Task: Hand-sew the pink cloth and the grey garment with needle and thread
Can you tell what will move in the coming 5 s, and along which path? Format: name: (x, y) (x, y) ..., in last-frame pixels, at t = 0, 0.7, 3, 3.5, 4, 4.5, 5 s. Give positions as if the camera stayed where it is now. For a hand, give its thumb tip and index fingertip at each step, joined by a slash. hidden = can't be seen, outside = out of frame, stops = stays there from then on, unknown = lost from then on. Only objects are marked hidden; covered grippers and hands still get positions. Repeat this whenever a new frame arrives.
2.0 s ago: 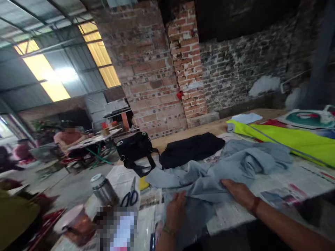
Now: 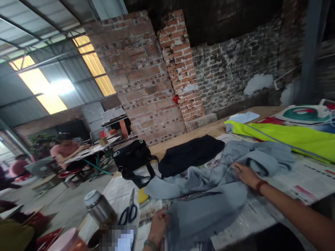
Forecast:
right hand: (233, 165)/(233, 169) (248, 165)/(246, 165) unknown

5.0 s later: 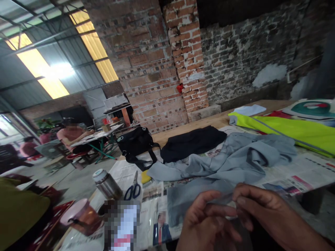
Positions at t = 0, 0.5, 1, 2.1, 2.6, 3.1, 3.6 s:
left hand: (224, 219)/(220, 195) (224, 220)/(219, 196) (219, 214)/(218, 202) (240, 244)/(228, 215) (210, 216)/(214, 217) (228, 232)/(236, 237) (232, 233)/(233, 239)
right hand: (234, 198)/(235, 209) (232, 210)/(233, 217) (232, 201)/(242, 217) (232, 207)/(235, 220) (231, 215)/(235, 226) (230, 221)/(240, 240) (227, 227)/(236, 241)

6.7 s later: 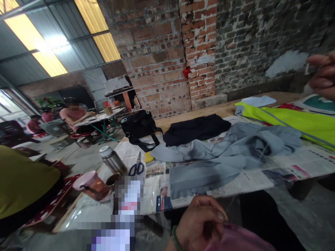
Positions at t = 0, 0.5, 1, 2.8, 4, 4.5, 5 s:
sewing needle with thread: hidden hidden (309, 49) hidden (247, 196) stops
left hand: (221, 218)/(223, 217) (216, 211)/(218, 212) (204, 195)/(206, 200) (232, 230)/(243, 229) (244, 233)/(254, 231) (236, 233)/(244, 229) (230, 227)/(235, 209)

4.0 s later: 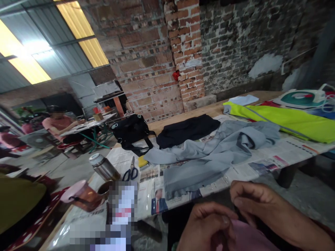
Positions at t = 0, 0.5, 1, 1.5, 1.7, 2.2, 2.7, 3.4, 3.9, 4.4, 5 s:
sewing needle with thread: (230, 188) (231, 188) (231, 188) (241, 204) (241, 207) (238, 206) (236, 205) (224, 192) (226, 189) (225, 190) (223, 192)
left hand: (228, 222)/(237, 219) (222, 223)/(229, 218) (217, 218)/(221, 201) (212, 214)/(210, 196) (215, 219)/(215, 203) (224, 214)/(230, 211) (223, 204)/(227, 213) (221, 199)/(219, 205) (207, 192)/(220, 191) (218, 210)/(221, 197) (224, 212)/(222, 199)
right hand: (232, 200)/(239, 210) (233, 219)/(224, 215) (235, 201)/(239, 212) (250, 210)/(245, 208) (252, 211)/(247, 207) (248, 208)/(246, 209) (246, 209)/(248, 215) (238, 212)/(228, 201) (229, 203)/(231, 213) (232, 194)/(237, 199) (228, 194)/(229, 203)

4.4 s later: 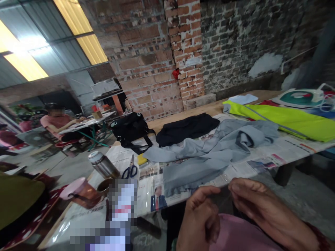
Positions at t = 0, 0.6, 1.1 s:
right hand: (231, 190)/(235, 196) (227, 191)/(228, 199) (223, 194)/(225, 205)

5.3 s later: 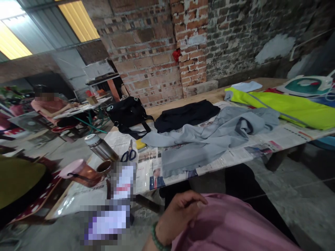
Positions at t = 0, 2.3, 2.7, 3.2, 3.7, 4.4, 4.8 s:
left hand: (204, 204)/(207, 208) (221, 195)/(221, 201) (212, 184)/(214, 186) (215, 193)/(214, 180) (189, 174)/(194, 171) (209, 182)/(218, 185) (205, 179)/(208, 185)

